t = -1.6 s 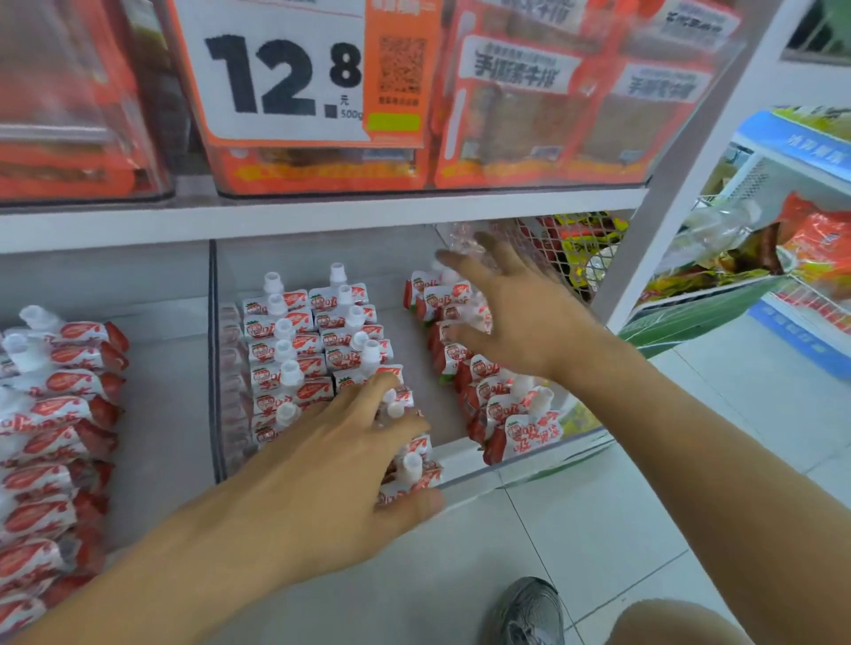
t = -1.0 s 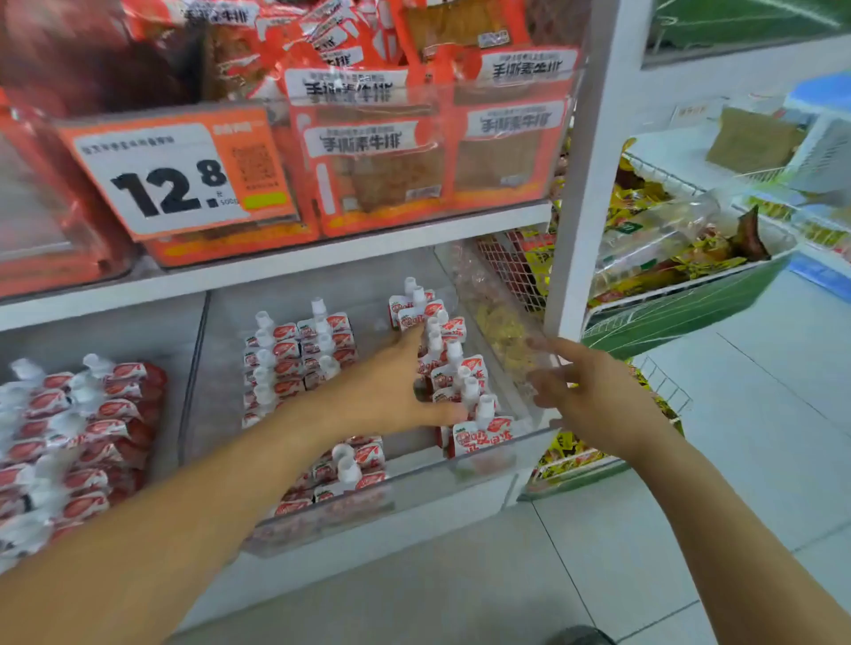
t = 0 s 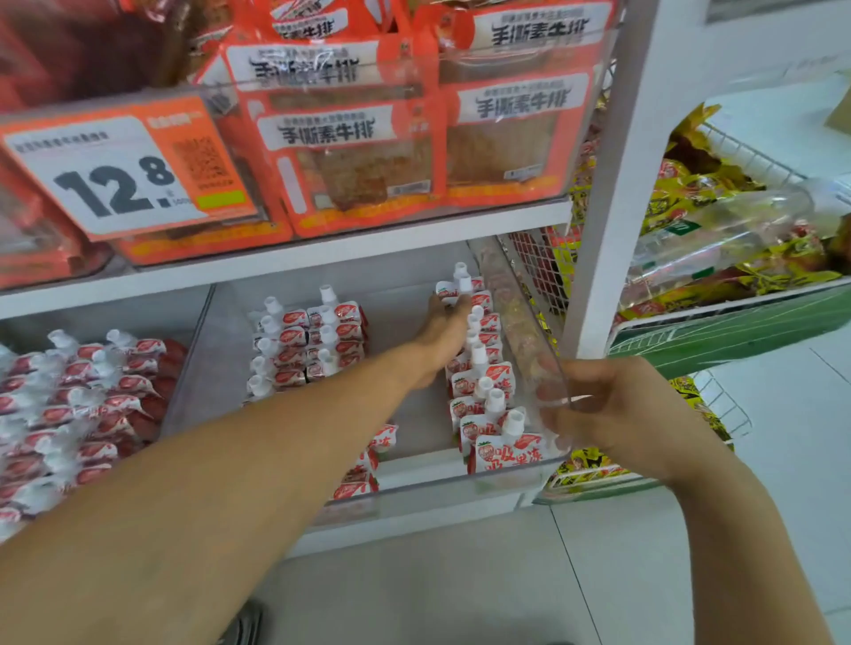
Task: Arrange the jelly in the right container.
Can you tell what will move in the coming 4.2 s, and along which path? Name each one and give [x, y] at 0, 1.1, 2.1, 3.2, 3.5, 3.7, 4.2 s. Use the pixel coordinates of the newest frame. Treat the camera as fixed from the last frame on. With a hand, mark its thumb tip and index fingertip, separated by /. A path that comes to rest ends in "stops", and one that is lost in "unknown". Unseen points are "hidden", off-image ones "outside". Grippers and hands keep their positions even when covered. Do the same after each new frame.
row of red and white jelly pouches: [479, 366] [484, 364] [483, 362] [487, 361] [493, 359] [494, 360] [465, 354]
left hand: [473, 290]/[457, 297] [500, 434]/[479, 425] [501, 463]/[506, 433] [489, 338]/[487, 341] [507, 367]/[515, 363] [525, 398]/[540, 397] [325, 490]/[344, 399]
right hand: [544, 419]/[524, 388] [544, 418]/[523, 386] [550, 417]/[525, 382] [555, 430]/[526, 390] [553, 428]/[527, 386] [557, 425]/[526, 386] [476, 345]/[487, 328]

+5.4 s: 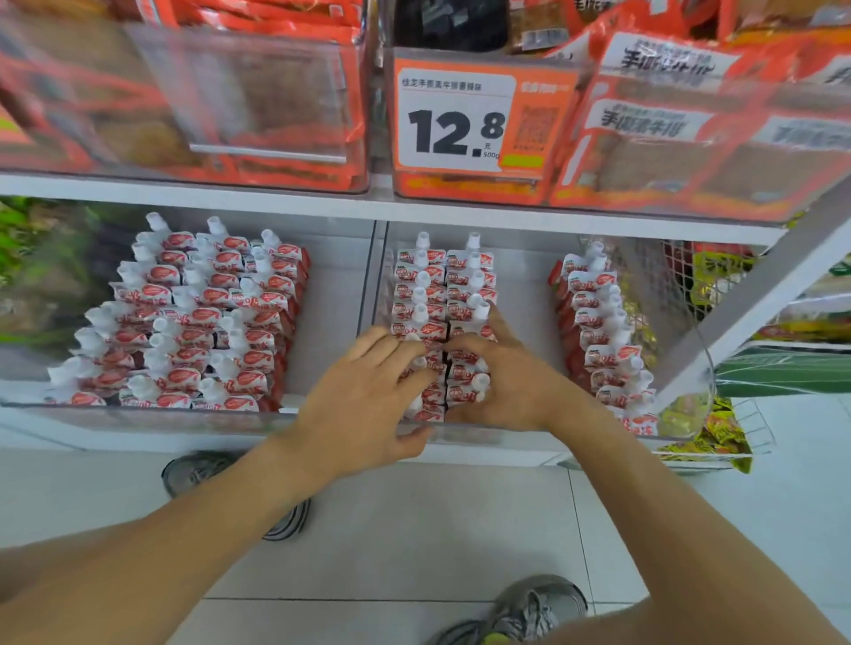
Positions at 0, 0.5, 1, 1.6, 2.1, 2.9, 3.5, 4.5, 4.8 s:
row of red and white jelly pouches: [469, 326] [482, 330] [492, 339] [502, 337] [522, 336] [502, 339] [505, 345] [518, 335] [522, 336]
left hand: [430, 426]/[421, 376] [436, 426]/[420, 381] [435, 429]/[425, 386] [464, 415]/[457, 347] [522, 406]/[513, 394] [494, 263]/[459, 257] [498, 272]/[489, 262] [516, 350]/[521, 347] [511, 382]/[509, 393]
right hand: [441, 420]/[437, 343] [472, 419]/[462, 341] [453, 337]/[445, 259] [489, 317]/[519, 238] [523, 394]/[519, 334] [516, 280]/[521, 269] [522, 281]/[516, 263] [529, 323]/[521, 315] [524, 375]/[515, 357]

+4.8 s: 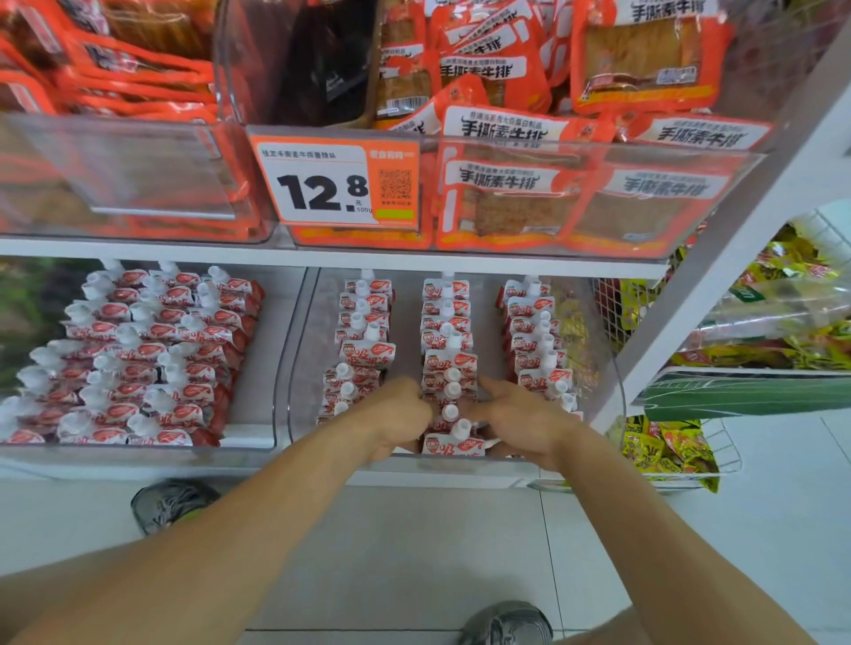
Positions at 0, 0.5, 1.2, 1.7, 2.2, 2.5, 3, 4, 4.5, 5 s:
row of red and white jelly pouches: [449, 366] [450, 366] [449, 370] [450, 374] [452, 369] [450, 366] [445, 344] stops
left hand: [443, 411]/[443, 421] [446, 385]/[443, 377] [430, 320]/[418, 315] [445, 294]/[440, 289] [442, 296]/[439, 294] [455, 405]/[449, 415] [314, 415]/[286, 350] [307, 415]/[275, 345] [300, 420]/[263, 345] [300, 429]/[278, 350]
right hand: [446, 406]/[438, 388] [454, 393]/[458, 383] [473, 306]/[484, 295] [461, 300]/[468, 288] [461, 299]/[463, 290] [460, 419]/[454, 410] [365, 352]/[364, 354] [363, 352]/[362, 373] [364, 298]/[383, 288] [361, 292]/[371, 281]

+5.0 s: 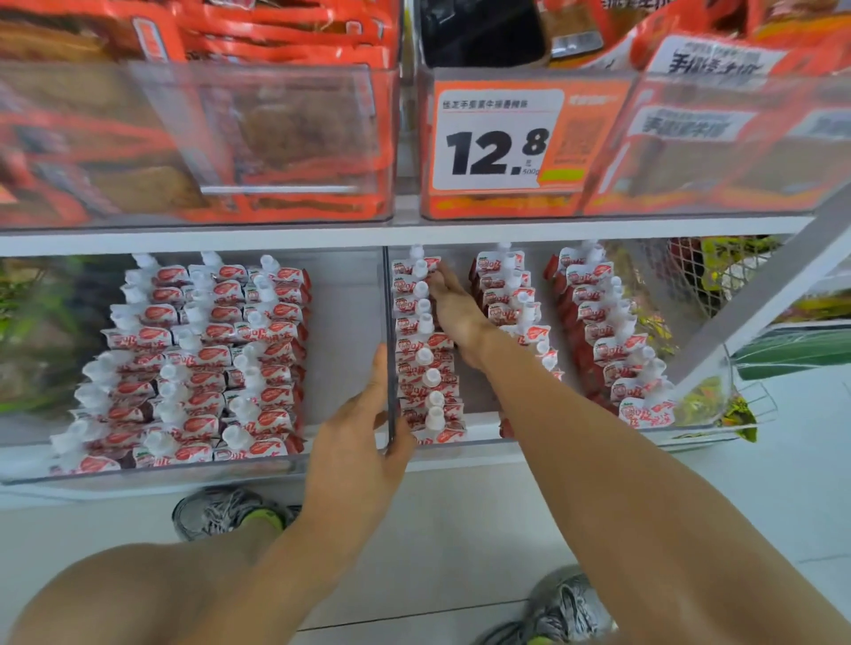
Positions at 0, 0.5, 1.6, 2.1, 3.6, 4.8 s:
clear plastic bin: [552, 346] [552, 346] [544, 344] [554, 315] [563, 318] [563, 318]
row of red and white jelly pouches: [424, 346] [422, 349] [438, 302] stops
row of red and white jelly pouches: [269, 356] [269, 356] [269, 356] [269, 356] [248, 362] [254, 362]
left hand: [410, 424]/[383, 341] [411, 419]/[385, 339] [469, 459]/[504, 440] [503, 393]/[516, 388] [180, 484]/[169, 449] [205, 475]/[185, 430]
right hand: [432, 273]/[433, 260] [418, 300]/[439, 288] [570, 439]/[574, 433] [581, 381]/[581, 371] [240, 450]/[217, 358] [247, 440]/[263, 396]

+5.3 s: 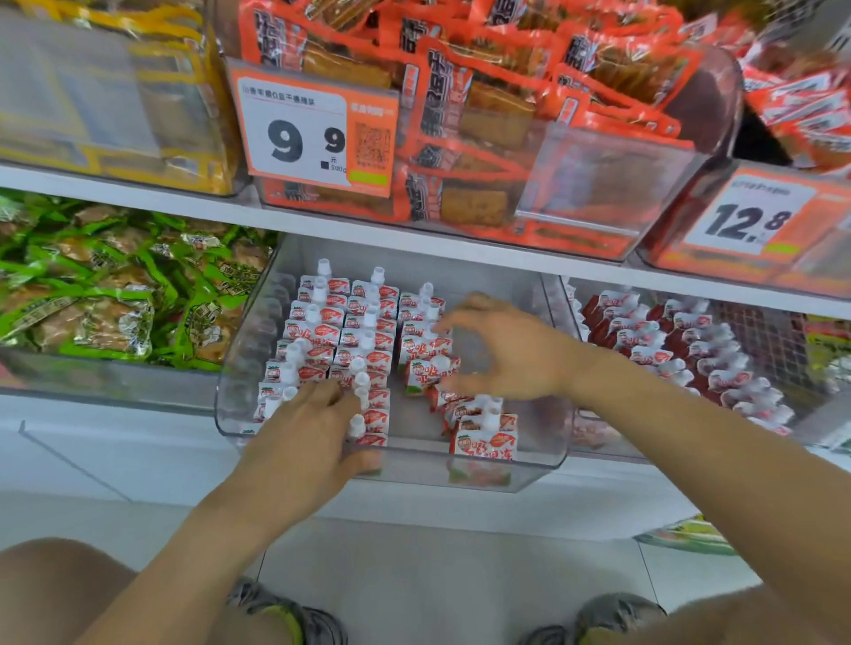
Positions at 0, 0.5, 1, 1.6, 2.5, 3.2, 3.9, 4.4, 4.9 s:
row of red and white jelly pouches: [445, 379] [458, 378] [461, 371] [507, 384] [515, 384] [490, 379] [519, 389] [536, 392] [501, 402]
left hand: [378, 469]/[356, 422] [382, 459]/[357, 417] [386, 457]/[363, 412] [464, 408]/[442, 354] [517, 412]/[506, 381] [498, 328]/[476, 308] [488, 411]/[475, 395] [506, 430]/[487, 412] [319, 470]/[316, 443]
right hand: [444, 391]/[433, 328] [442, 376]/[427, 345] [422, 333]/[412, 315] [567, 393]/[582, 387] [542, 445]/[547, 411] [545, 450]/[562, 415] [545, 449]/[558, 421] [555, 458]/[557, 425] [377, 442]/[367, 367]

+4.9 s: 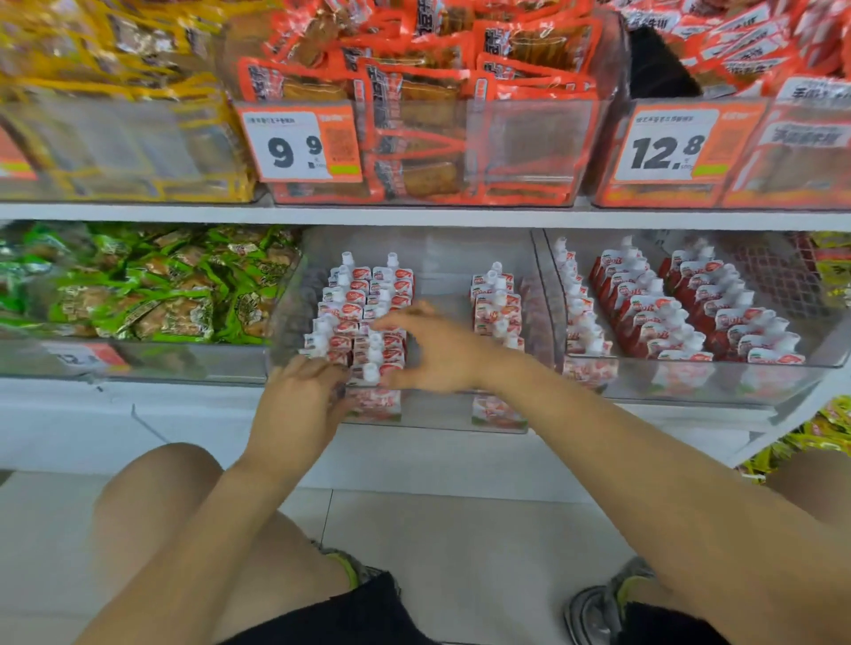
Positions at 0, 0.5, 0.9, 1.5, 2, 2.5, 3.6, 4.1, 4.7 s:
row of red and white jelly pouches: [382, 332] [386, 335] [399, 336] [411, 343] [420, 343] [421, 344] [415, 353] [423, 358] [420, 347]
left hand: [345, 415]/[340, 392] [348, 402]/[344, 388] [352, 399]/[344, 386] [354, 397]/[346, 383] [352, 403]/[348, 385] [353, 405]/[349, 388] [399, 267]/[396, 273] [411, 280]/[422, 284] [413, 294]/[413, 296]
right hand: [384, 383]/[374, 328] [356, 386]/[362, 346] [384, 381]/[385, 346] [377, 306]/[376, 260] [389, 317]/[390, 287] [393, 312]/[397, 278] [423, 276]/[440, 273] [433, 282]/[427, 280] [429, 294]/[435, 287]

